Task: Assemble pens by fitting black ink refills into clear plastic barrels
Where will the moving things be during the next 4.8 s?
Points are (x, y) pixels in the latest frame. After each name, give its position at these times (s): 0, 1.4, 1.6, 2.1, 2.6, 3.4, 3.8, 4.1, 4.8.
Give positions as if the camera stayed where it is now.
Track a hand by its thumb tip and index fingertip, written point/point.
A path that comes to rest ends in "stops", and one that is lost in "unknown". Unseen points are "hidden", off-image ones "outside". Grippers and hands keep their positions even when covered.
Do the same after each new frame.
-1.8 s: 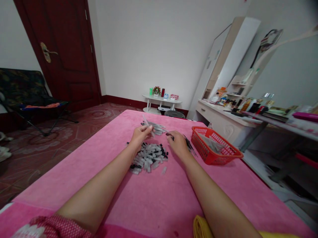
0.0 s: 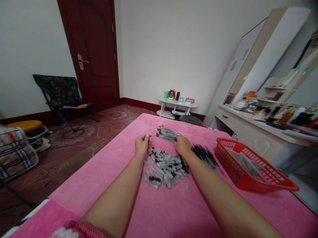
clear pen barrel: hidden (170, 139) (168, 140) (148, 128) (169, 144) stops
left hand: (149, 135)/(151, 136) (174, 138)/(173, 138) (173, 138)/(172, 140) (152, 131)/(152, 131) (165, 145)/(168, 143) (165, 146)/(169, 144) stops
right hand: (177, 142)/(175, 140) (176, 147)/(174, 150) (174, 146)/(174, 155) (170, 152)/(169, 152) (182, 145)/(180, 153) (180, 149)/(180, 151) (181, 149)/(180, 154) (180, 149)/(180, 153) (180, 151)/(179, 156)

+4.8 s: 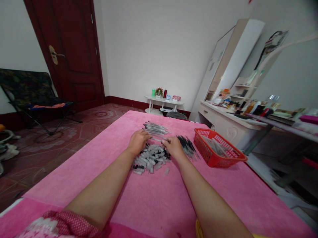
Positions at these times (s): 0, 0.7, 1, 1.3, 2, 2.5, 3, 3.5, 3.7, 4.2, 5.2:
clear pen barrel: (153, 138) (154, 139) (153, 139) (151, 137) (160, 137) (203, 125) hidden hidden hidden hidden hidden
clear pen barrel: hidden hidden hidden hidden hidden hidden hidden hidden hidden (157, 136) (128, 127)
left hand: (148, 138)/(153, 138) (149, 139)/(153, 139) (149, 140)/(153, 140) (147, 138)/(150, 137) (153, 138)/(157, 137) (140, 130)/(141, 129) (133, 132)/(135, 131) (135, 133)/(137, 132) (136, 133)/(137, 132) (137, 131)/(139, 130) (140, 125)/(139, 128)
right hand: (163, 141)/(162, 146) (163, 143)/(163, 143) (164, 144)/(164, 146) (178, 142)/(180, 145) (167, 140)/(169, 138) (205, 127)/(205, 125) (205, 125)/(204, 123) (163, 137)/(160, 135) (161, 138)/(162, 136) (159, 136)/(157, 138) (157, 144)/(158, 144)

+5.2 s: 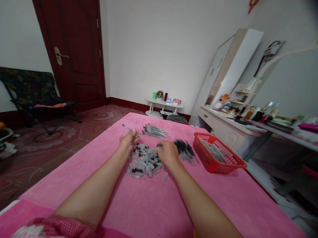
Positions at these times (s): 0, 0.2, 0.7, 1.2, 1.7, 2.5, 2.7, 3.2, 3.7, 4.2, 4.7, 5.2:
clear pen barrel: (129, 130) (142, 127) (157, 140) (156, 141) (156, 142) (156, 142) (156, 142) (156, 143) (156, 142) (154, 140) (151, 138) (164, 139)
left hand: (141, 128)/(140, 131) (145, 131)/(145, 130) (152, 141)/(154, 140) (151, 141)/(154, 141) (151, 142)/(154, 141) (151, 142)/(154, 142) (150, 143)/(154, 142) (149, 144)/(154, 143) (149, 143)/(154, 141) (149, 141)/(152, 139) (147, 139)/(150, 138) (160, 140)/(163, 136)
right hand: (157, 148)/(158, 148) (153, 148)/(155, 144) (166, 139)/(165, 147) (165, 142)/(165, 148) (164, 145)/(164, 145) (164, 144)/(165, 148) (164, 146)/(164, 145) (166, 145)/(164, 148) (166, 148)/(164, 145) (170, 145)/(169, 147) (194, 144)/(196, 145) (168, 144)/(166, 142)

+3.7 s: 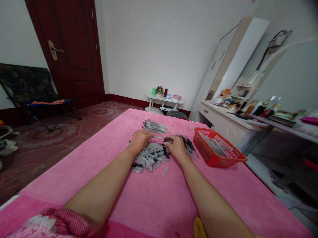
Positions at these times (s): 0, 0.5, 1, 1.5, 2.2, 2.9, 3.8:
clear pen barrel: (155, 137) (153, 136) (150, 133) (163, 134) hidden hidden hidden
left hand: (148, 138)/(153, 137) (148, 136)/(152, 135) (146, 135)/(149, 134) (159, 135)/(162, 131) (133, 129)/(134, 128) (136, 131)/(137, 130) (155, 137)/(160, 134)
right hand: (165, 143)/(164, 140) (169, 140)/(168, 142) (194, 138)/(196, 140) (168, 139)/(165, 137) (193, 128)/(193, 126) (161, 134)/(160, 132) (159, 135)/(160, 139)

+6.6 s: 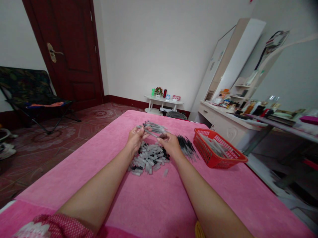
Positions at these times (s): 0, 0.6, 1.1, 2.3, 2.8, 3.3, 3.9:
clear pen barrel: (149, 134) (149, 134) (149, 134) (149, 135) (143, 132) (140, 131) (159, 134)
left hand: (145, 127)/(143, 128) (146, 127)/(144, 128) (146, 127)/(144, 129) (145, 127)/(143, 128) (141, 126)/(139, 128) (138, 124)/(136, 126) (156, 127)/(155, 128)
right hand: (158, 138)/(158, 138) (158, 139)/(160, 138) (159, 138)/(157, 143) (158, 139)/(157, 143) (161, 144)/(161, 142) (168, 152)/(163, 150) (167, 137)/(166, 135)

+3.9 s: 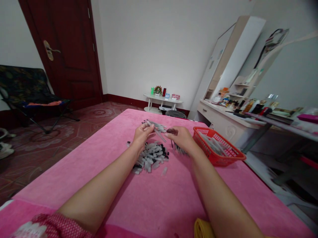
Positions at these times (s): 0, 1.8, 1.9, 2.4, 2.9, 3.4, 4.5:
bunch of clear pens: (156, 126) (149, 125) (149, 125) (148, 128) (150, 131) (154, 131) (154, 131)
left hand: (155, 125)/(154, 126) (127, 126)/(129, 126) stops
right hand: (166, 135)/(165, 133) (150, 131)/(155, 122) (151, 131)/(154, 124) (153, 133)/(153, 128) (161, 133)/(162, 128) (166, 142)/(164, 142) (167, 140)/(165, 138)

